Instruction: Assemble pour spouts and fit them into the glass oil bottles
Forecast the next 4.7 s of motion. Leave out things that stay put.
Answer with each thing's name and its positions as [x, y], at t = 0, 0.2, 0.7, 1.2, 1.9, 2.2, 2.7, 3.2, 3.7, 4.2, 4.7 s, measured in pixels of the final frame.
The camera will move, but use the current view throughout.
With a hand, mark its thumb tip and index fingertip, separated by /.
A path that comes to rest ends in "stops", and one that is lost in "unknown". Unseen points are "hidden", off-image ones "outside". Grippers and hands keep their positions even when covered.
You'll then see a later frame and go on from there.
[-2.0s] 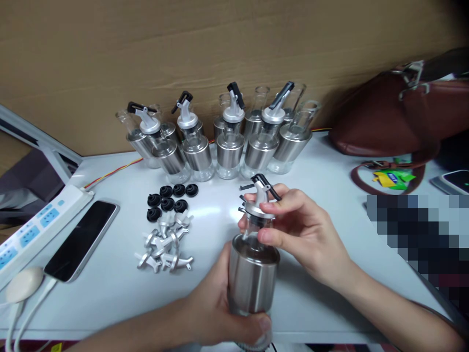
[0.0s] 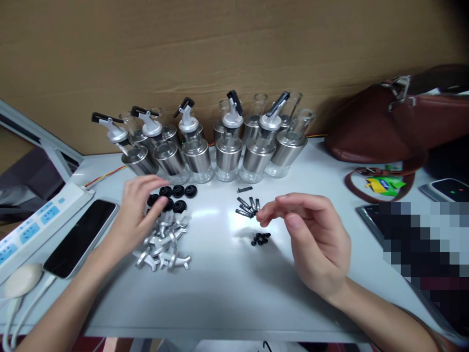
silver spout body: hidden hidden [173, 207] [231, 251] [227, 241] [228, 241] [229, 240] [230, 242] stops
small black spout cap: hidden hidden hidden hidden hidden hidden [267, 236] [254, 240] [243, 224] stops
left hand: [165, 196]/[166, 184] [183, 218]/[187, 208] [188, 210]/[183, 200] [236, 234]/[236, 261] [223, 227]/[231, 268] [224, 227]/[228, 264] [225, 226]/[228, 263] [227, 230]/[231, 266] stops
right hand: [286, 216]/[278, 204] [282, 216]/[274, 209] [280, 212]/[264, 213] [230, 262]/[221, 240] [230, 245]/[227, 247] [254, 223]/[257, 235] [272, 235]/[268, 237] [261, 245]/[264, 245] [241, 226]/[245, 228] [240, 227]/[240, 228] [241, 222]/[235, 224]

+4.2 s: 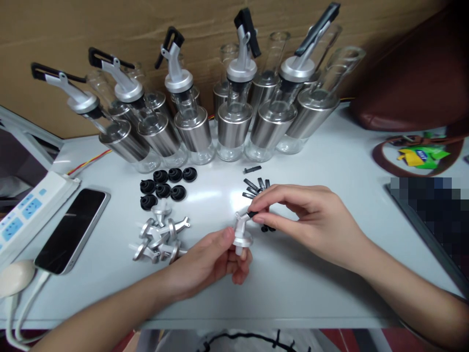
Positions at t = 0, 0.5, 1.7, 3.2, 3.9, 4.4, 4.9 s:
silver spout body: [241, 235] [242, 235] [265, 237] [245, 216] [243, 222] [240, 232] [240, 237]
small black spout cap: [252, 214] [250, 214] [277, 218] hidden hidden hidden hidden
black ribbed rubber stopper: [178, 193] [178, 193] [178, 193] [197, 198] [222, 224] [228, 233] [228, 237]
left hand: [232, 222]/[242, 260] [233, 224]/[243, 259] [230, 225]/[242, 276] [189, 205]/[194, 192] [213, 234]/[215, 211] [212, 243]/[227, 237] [214, 244]/[231, 249]
right hand: [251, 216]/[250, 216] [253, 210]/[245, 212] [260, 211]/[263, 222] [248, 226]/[230, 209] [249, 226]/[241, 217] [248, 236]/[248, 240] [243, 243]/[246, 244]

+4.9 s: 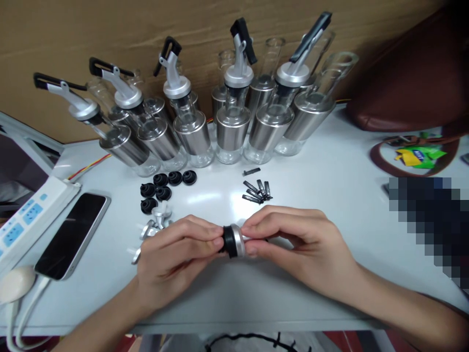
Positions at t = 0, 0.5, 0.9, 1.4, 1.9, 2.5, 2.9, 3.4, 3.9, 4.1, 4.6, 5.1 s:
silver spout body: [240, 241] [236, 243] [237, 243] [230, 258] [231, 266] [233, 276] [235, 280] [231, 266] [234, 274] [232, 273] [240, 243] [233, 236]
small black spout cap: hidden hidden [245, 260] [230, 275] [233, 293] [236, 312] [241, 315] [239, 302] [242, 310] [242, 316] [258, 228] [252, 220]
black ribbed rubber stopper: [229, 241] [227, 243] [224, 240] [229, 240] [228, 246] [230, 255] [231, 259] [228, 244] [228, 255] [226, 255] [222, 251] [218, 247]
left hand: [215, 248]/[231, 252] [220, 254]/[229, 253] [220, 251]/[213, 238] [223, 261]/[225, 221] [239, 280]/[232, 227] [238, 292]/[228, 239] [245, 303]/[225, 246] [239, 274]/[221, 248] [234, 279]/[217, 263] [233, 286]/[214, 264] [229, 248]/[234, 242] [214, 244]/[232, 225]
right hand: [243, 246]/[246, 247] [239, 248]/[242, 252] [236, 249]/[229, 250] [237, 252]/[232, 231] [241, 256]/[231, 241] [235, 269]/[235, 241] [239, 277]/[236, 255] [232, 260]/[229, 248] [236, 262]/[238, 262] [234, 268]/[240, 270] [245, 234]/[256, 267] [249, 231]/[245, 217]

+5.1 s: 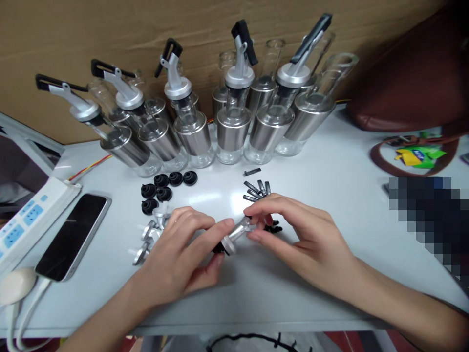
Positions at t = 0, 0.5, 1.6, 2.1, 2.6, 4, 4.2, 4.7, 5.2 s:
silver spout body: [234, 237] [235, 238] [228, 219] [230, 224] [234, 231] [241, 244] [240, 244] [242, 240] [239, 246]
small black spout cap: [254, 220] [243, 212] [224, 200] [230, 205] [244, 215] [247, 226] [245, 225] [245, 223] [246, 229]
black ribbed rubber stopper: [219, 247] [225, 250] [222, 238] [218, 239] [216, 236] hidden hidden hidden [220, 253]
black plastic spout lever: hidden hidden [282, 178] [252, 224] [252, 233] [258, 241] [256, 239] [254, 238] [254, 245]
left hand: [215, 245]/[233, 225] [231, 257]/[236, 234] [218, 236]/[232, 226] [215, 239]/[232, 231] [215, 247]/[240, 246] [229, 262]/[241, 259] [228, 261]/[239, 256] [229, 261]/[242, 254] [222, 262]/[246, 256]
right hand: [250, 231]/[246, 218] [252, 226]/[237, 213] [287, 188]/[282, 191] [265, 225]/[256, 225] [254, 219]/[248, 217] [252, 232]/[247, 230] [254, 241]/[245, 229] [255, 246]/[245, 229] [250, 247]/[245, 236]

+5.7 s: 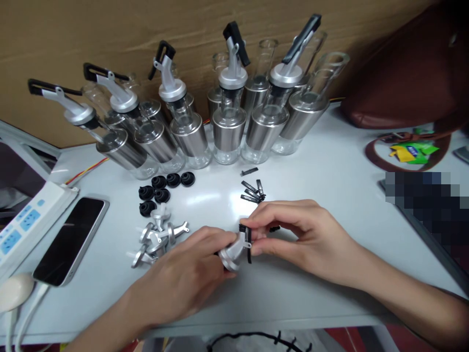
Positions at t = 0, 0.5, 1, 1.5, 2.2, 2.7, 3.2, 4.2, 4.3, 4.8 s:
silver spout body: [234, 251] [230, 242] [232, 242] [223, 239] [229, 245] [224, 242] [229, 245] [244, 243] [258, 214] [313, 167]
small black spout cap: [243, 228] [238, 217] [256, 227] [249, 228] [252, 231] [251, 232] [253, 230] [265, 221] [287, 195] hidden
black ribbed rubber stopper: [216, 254] [215, 255] [223, 251] [211, 248] [219, 259] [213, 253] [220, 259] [237, 257] [247, 228] [312, 185]
black plastic spout lever: [249, 244] [245, 233] [242, 225] [237, 221] [239, 224] [239, 223] [238, 224] [247, 222] [269, 190] [304, 146]
left hand: [231, 263]/[234, 278] [222, 257]/[228, 254] [232, 266]/[231, 217] [216, 250]/[227, 217] [226, 256]/[231, 216] [219, 253]/[227, 222] [228, 258]/[231, 218] [243, 276]/[239, 219] [219, 245]/[212, 197] unknown
right hand: [244, 247]/[243, 237] [245, 246]/[229, 218] [241, 235]/[255, 235] [242, 235]/[245, 236] [251, 236]/[248, 230] [248, 240]/[250, 231] [251, 235]/[248, 229] [263, 226]/[252, 218] [280, 202]/[273, 193] [340, 158]/[301, 149]

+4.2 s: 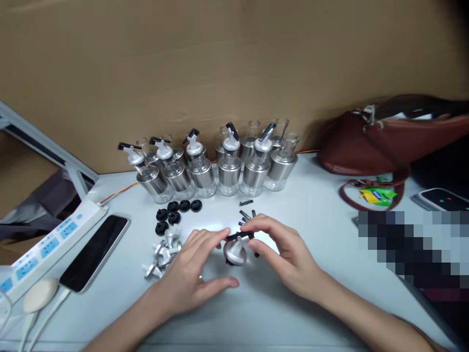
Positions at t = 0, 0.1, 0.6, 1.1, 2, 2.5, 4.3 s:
silver spout body: [236, 250] [245, 230] [278, 201] [323, 158] [327, 172] [240, 219] [242, 206]
small black spout cap: [251, 236] [263, 218] hidden hidden hidden hidden hidden
black ribbed rubber stopper: [231, 260] [239, 239] [278, 213] [316, 167] [322, 187] [243, 231] [238, 216]
black plastic spout lever: [239, 236] [252, 215] [272, 189] [330, 147] [340, 150] [235, 201] [245, 191]
glass oil bottle with steel sleeve: [281, 166] [281, 166] [281, 166] [281, 166] [283, 203] [230, 264] [230, 276]
left hand: [235, 279]/[233, 232] [219, 253]/[217, 216] [233, 173]/[228, 133] [240, 266]/[260, 256] [250, 308]/[230, 243] [249, 305]/[257, 289] unknown
right hand: [249, 239]/[242, 233] [259, 222]/[256, 217] [288, 197]/[272, 190] [287, 166]/[300, 154] [281, 203]/[305, 177] [225, 278]/[233, 232] [228, 247]/[243, 205]

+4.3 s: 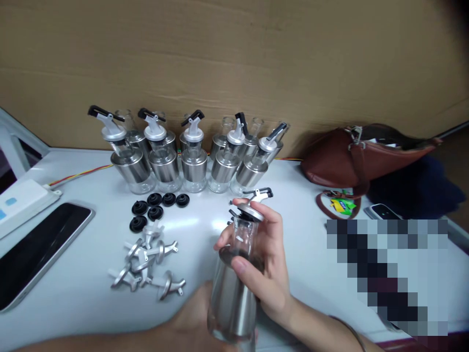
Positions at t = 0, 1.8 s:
silver spout body: [251, 208] [419, 132]
black ribbed rubber stopper: [246, 219] [389, 149]
black plastic spout lever: [257, 192] outside
glass oil bottle with steel sleeve: [237, 291] [327, 183]
right hand: [233, 256]/[251, 207] [306, 163]/[369, 132]

